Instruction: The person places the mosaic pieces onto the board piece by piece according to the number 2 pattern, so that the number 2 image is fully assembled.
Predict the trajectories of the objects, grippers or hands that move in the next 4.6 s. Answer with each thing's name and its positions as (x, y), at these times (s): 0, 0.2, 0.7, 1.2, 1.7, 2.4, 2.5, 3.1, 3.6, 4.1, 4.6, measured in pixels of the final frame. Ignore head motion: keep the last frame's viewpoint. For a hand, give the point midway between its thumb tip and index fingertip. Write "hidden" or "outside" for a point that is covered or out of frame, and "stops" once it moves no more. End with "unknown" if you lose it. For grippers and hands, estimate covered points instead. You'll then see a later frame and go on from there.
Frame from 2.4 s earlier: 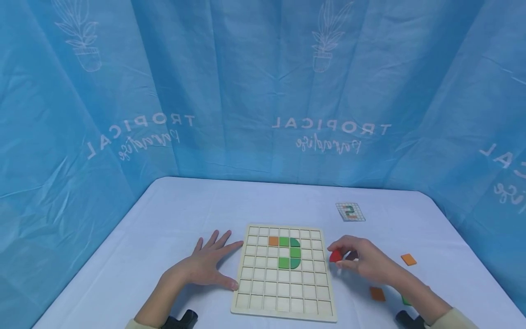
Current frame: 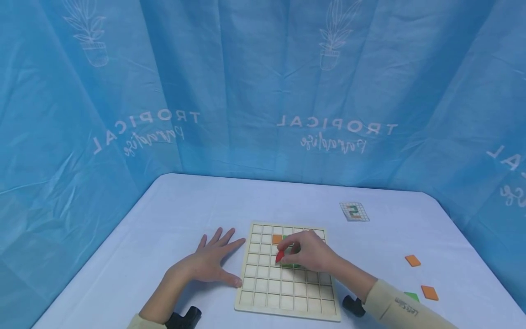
right hand: (273, 255) (271, 259) (272, 262) (272, 260) (272, 260) (285, 254) (292, 253) (320, 251) (344, 252) (365, 260) (386, 272)

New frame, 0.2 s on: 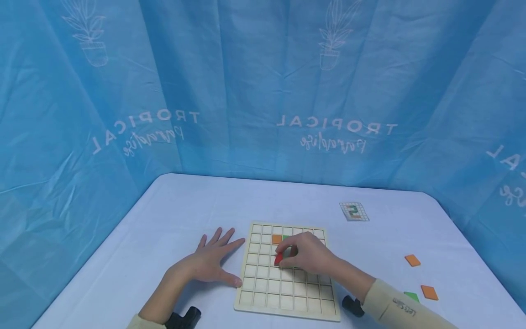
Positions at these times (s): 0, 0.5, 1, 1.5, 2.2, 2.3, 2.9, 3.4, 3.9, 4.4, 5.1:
right hand: (271, 259) (271, 262) (271, 260) (272, 260) (285, 254) (291, 253) (320, 251) (344, 252) (365, 259) (386, 272) (403, 293)

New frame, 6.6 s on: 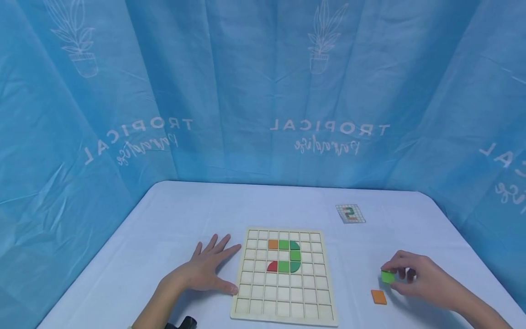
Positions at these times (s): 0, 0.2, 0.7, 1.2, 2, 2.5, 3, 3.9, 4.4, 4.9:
green square mosaic piece: (388, 277) (381, 275) (364, 269) (343, 264) (315, 257) (300, 263) (284, 270) (271, 277) stops
right hand: (376, 277) (369, 274) (354, 270) (333, 264) (304, 256) (291, 263) (275, 270) (263, 280) (264, 277) (285, 280)

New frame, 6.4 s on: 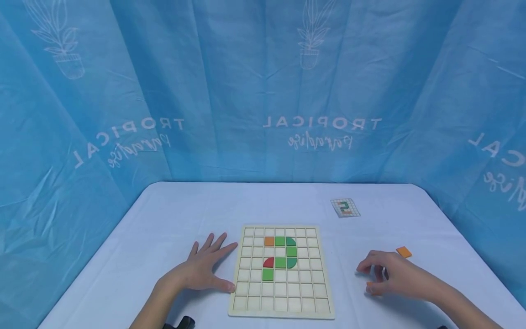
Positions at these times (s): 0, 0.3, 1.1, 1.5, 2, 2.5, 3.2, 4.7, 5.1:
orange square mosaic piece: (375, 290) (375, 290) (371, 285) (358, 280) (336, 273) (312, 274) (285, 276) (268, 288) (268, 288)
right hand: (354, 279) (359, 285) (358, 286) (346, 280) (325, 273) (300, 274) (274, 275) (257, 290) (273, 282)

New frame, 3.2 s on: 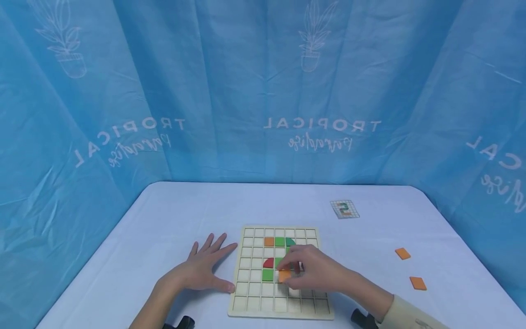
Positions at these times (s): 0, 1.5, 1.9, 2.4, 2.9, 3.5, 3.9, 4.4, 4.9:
orange square mosaic piece: (285, 276) (268, 288) stops
right hand: (274, 275) (257, 290) (273, 282) (307, 269) (333, 260) (356, 251) (373, 243) (389, 247) (391, 252)

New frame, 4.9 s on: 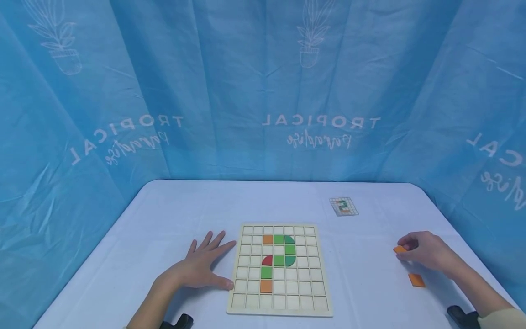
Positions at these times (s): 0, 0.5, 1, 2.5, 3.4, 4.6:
orange square mosaic piece: (400, 249) (397, 249) (384, 246) (323, 266) (295, 277) (277, 286)
right hand: (390, 250) (383, 248) (371, 244) (312, 264) (286, 276) (267, 287)

